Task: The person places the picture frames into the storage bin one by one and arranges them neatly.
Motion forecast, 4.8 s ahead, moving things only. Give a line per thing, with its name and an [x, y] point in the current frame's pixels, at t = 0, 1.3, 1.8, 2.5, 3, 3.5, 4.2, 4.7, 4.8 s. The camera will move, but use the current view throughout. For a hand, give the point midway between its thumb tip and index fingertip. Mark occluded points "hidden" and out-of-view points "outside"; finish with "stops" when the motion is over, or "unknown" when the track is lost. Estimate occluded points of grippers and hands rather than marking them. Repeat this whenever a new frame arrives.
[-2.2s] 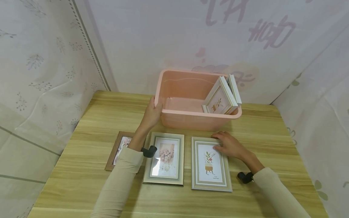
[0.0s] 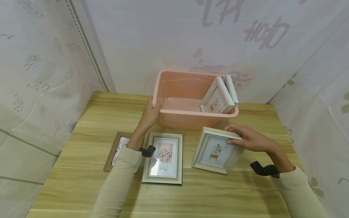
cream picture frame with deer and foliage print: [217, 151] [224, 121] [228, 115] [237, 102] [241, 93] [242, 84] [238, 77] [230, 84] [229, 85]
right hand: [223, 140] [234, 107] [241, 99] [254, 87] [260, 76] [262, 67] [256, 63] [245, 69] [244, 70]

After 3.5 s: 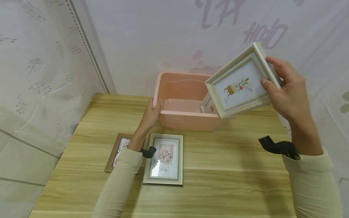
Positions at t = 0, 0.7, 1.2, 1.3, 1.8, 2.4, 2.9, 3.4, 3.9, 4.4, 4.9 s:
cream picture frame with deer and foliage print: [241, 84] [237, 78] [229, 84] [228, 85] [221, 91] [215, 98] [213, 100] [213, 100] stops
right hand: [261, 68] [255, 64] [245, 70] [243, 71] [233, 78] [222, 87] [220, 90] [218, 96] [216, 95] [215, 95] [213, 96]

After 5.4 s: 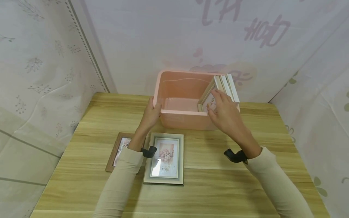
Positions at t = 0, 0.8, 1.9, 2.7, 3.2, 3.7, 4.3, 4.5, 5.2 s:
right hand: [207, 99] [194, 112] [179, 128] [171, 137] [170, 138] [171, 137] [171, 138] [172, 138] [177, 138]

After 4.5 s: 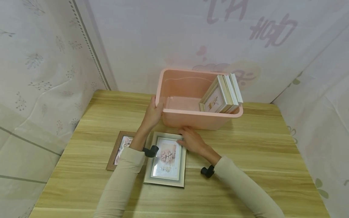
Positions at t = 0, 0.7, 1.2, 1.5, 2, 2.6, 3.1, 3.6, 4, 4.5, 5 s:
gold picture frame with pink bouquet print: [167, 159] [171, 159] [177, 157] [182, 154] [187, 150] [190, 145] [194, 138] [200, 127] [208, 116] [212, 110] [215, 107]
right hand: [173, 138] [179, 137] [186, 139] [191, 138] [194, 133] [192, 129] [198, 120] [208, 108] [219, 99] [229, 92] [233, 88]

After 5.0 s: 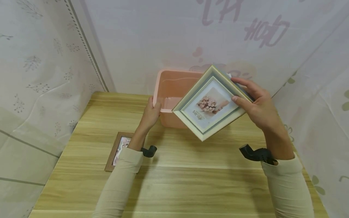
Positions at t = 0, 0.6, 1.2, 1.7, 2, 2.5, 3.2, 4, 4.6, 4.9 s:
gold picture frame with pink bouquet print: [210, 105] [217, 87] [221, 73] [224, 76] [223, 79] [222, 82] [216, 86] [211, 92] [209, 97] [209, 98]
right hand: [228, 87] [239, 73] [243, 59] [242, 64] [240, 67] [238, 69] [229, 75] [220, 82] [216, 87] [214, 88]

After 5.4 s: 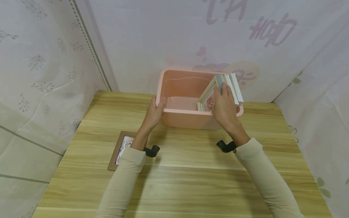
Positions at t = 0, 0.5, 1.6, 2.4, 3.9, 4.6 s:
left hand: [159, 99] [159, 98] [159, 98] [158, 98] [151, 101] [144, 119]
right hand: [213, 95] [212, 95] [214, 91] [223, 93] stops

